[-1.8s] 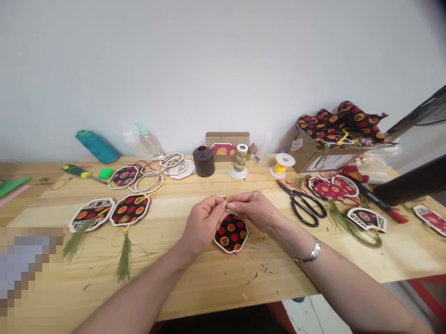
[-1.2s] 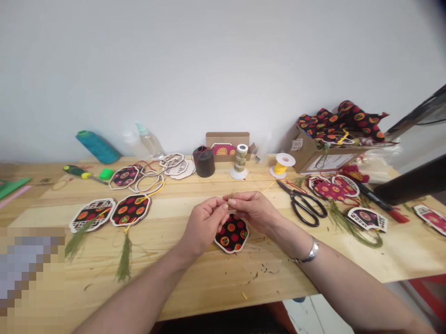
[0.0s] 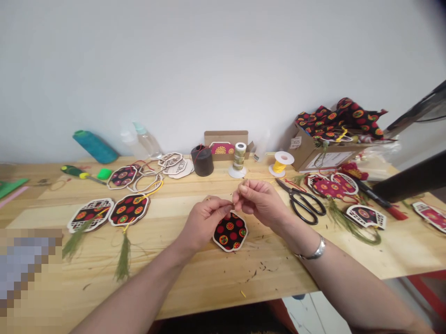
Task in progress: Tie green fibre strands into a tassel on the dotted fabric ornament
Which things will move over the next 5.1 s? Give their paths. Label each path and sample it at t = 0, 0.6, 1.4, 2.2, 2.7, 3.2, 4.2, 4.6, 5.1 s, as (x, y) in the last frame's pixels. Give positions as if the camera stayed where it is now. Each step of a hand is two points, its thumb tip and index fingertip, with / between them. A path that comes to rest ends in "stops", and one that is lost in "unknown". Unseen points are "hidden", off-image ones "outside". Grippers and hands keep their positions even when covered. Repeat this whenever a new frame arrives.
green fibre strand bundle: (233, 197) (249, 182) (222, 215) (221, 223) (213, 244) (213, 246) (214, 246) stops
black scissors: (298, 198) (298, 198) (298, 198) (298, 198) (298, 198) (296, 197) (261, 214) stops
left hand: (231, 207)/(237, 206) (220, 197)/(221, 189) (226, 201)/(228, 211) (226, 201)/(226, 209) (220, 197)/(220, 202) (223, 198)/(227, 203) (220, 195)/(223, 201) (225, 200)/(229, 205) (231, 205)/(235, 210)
right hand: (240, 187)/(244, 198) (262, 166)/(266, 176) (223, 234)/(220, 244) (221, 267)/(218, 272) (252, 219)/(254, 226) (306, 205)/(303, 200) (260, 212)/(258, 230) (253, 216)/(261, 230) (252, 217)/(265, 225)

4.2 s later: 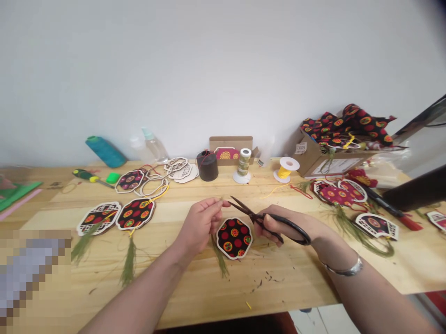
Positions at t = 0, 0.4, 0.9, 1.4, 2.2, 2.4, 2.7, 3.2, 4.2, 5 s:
black scissors: (268, 223) (268, 222) (267, 220) (266, 221) (267, 272) (268, 286) (294, 212) (303, 215) stops
left hand: (226, 201)/(229, 207) (231, 206)/(234, 211) (236, 211)/(240, 216) (236, 213)/(240, 218) (222, 200)/(224, 204) (220, 198)/(222, 201) (220, 199)/(222, 202) (224, 201)/(227, 205) stops
right hand: (267, 221)/(265, 238) (260, 224)/(267, 237) (259, 225)/(271, 233) (256, 226)/(275, 231) unknown

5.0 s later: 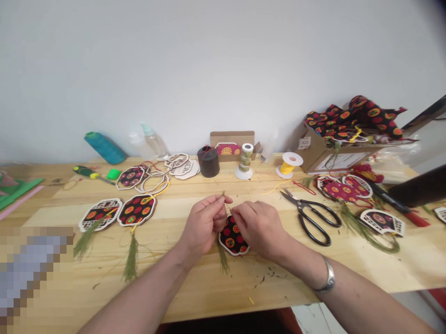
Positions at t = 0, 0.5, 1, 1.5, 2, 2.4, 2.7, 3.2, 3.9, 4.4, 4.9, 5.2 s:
green fibre strand bundle: (221, 249) (222, 251) (223, 254) (223, 256) (224, 255) (224, 255) (223, 255) (223, 256) (224, 263) (225, 264) (225, 261) (224, 257)
left hand: (227, 198)/(230, 202) (228, 198)/(229, 208) (238, 207)/(236, 219) (240, 211)/(243, 220) (238, 206)/(244, 214) (240, 208)/(242, 217) (239, 208)/(241, 217) (239, 209)/(242, 217) (237, 216)/(244, 218) (237, 216)/(243, 219) (237, 213)/(240, 220) (234, 208)/(238, 212)
right hand: (238, 211)/(238, 219) (238, 205)/(236, 204) (234, 211)/(231, 201) (235, 205)/(240, 211) (238, 201)/(244, 208) (237, 200)/(242, 208) (246, 193)/(237, 195) (243, 201)/(237, 197) (241, 204)/(242, 207) (241, 204)/(244, 209) (243, 199)/(245, 205) (248, 186)/(240, 194)

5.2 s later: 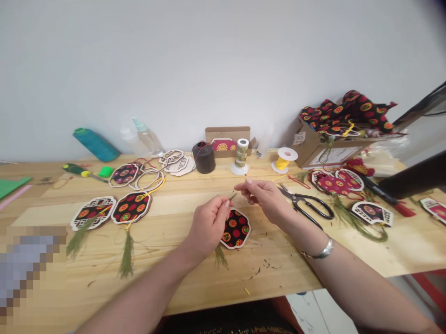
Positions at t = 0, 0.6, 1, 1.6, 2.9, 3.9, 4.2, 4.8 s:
green fibre strand bundle: (220, 251) (220, 252) (219, 250) (218, 251) (232, 210) (228, 220) (229, 225) (231, 232)
left hand: (229, 203)/(233, 207) (230, 205)/(233, 211) (230, 205)/(232, 214) (235, 206)/(234, 218) (234, 198)/(243, 213) (231, 203)/(234, 204) stops
right hand: (243, 181)/(235, 189) (231, 204)/(231, 201) (231, 203)/(233, 199) (235, 205)/(234, 202) (242, 198)/(244, 204) (233, 248)/(228, 256) (235, 267)/(233, 279) (251, 274)/(247, 273)

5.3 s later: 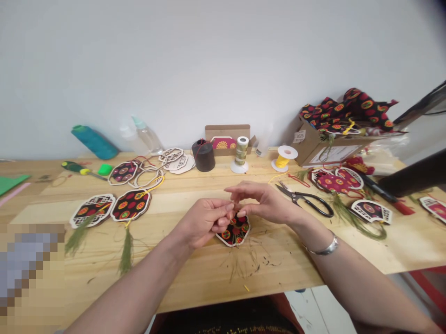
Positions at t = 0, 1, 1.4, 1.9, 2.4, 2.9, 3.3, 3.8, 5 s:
green fibre strand bundle: (233, 234) (235, 236) (236, 235) (235, 230) (232, 226) (232, 227) (241, 205) (239, 219) (235, 222)
left hand: (239, 207)/(233, 217) (240, 210)/(240, 207) (236, 204)/(239, 208) (233, 201)/(237, 195) (230, 197)/(222, 180) (232, 199)/(229, 183) (242, 227)/(248, 229) (220, 190)/(221, 189) (239, 203)/(241, 209)
right hand: (238, 214)/(226, 191) (236, 206)/(238, 213) (237, 204)/(239, 211) (245, 184)/(240, 187) (230, 202)/(227, 199) (232, 197)/(238, 207) (244, 184)/(247, 189) (239, 194)/(241, 197) (235, 198)/(237, 203)

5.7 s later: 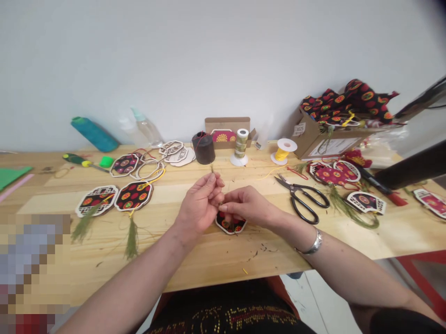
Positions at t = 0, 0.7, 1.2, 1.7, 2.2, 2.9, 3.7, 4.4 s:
green fibre strand bundle: (217, 199) (213, 229) (210, 227) (210, 226) (211, 226) (214, 228) (216, 229) (213, 225)
black scissors: (300, 194) (300, 194) (297, 193) (307, 197) (256, 198) (257, 198) (256, 198) (257, 239)
left hand: (217, 176)/(218, 177) (219, 184)/(220, 184) (220, 187)/(222, 189) (219, 187)/(222, 189) (219, 184)/(221, 187) (227, 188)/(230, 190) (228, 190)/(231, 191) (214, 179)/(215, 182)
right hand: (219, 208)/(221, 214) (236, 283)/(247, 291) (308, 201)/(304, 191) (308, 208)/(309, 195) (255, 195)/(254, 217) (253, 203)/(258, 215) (252, 202)/(259, 214) (278, 271)/(273, 248)

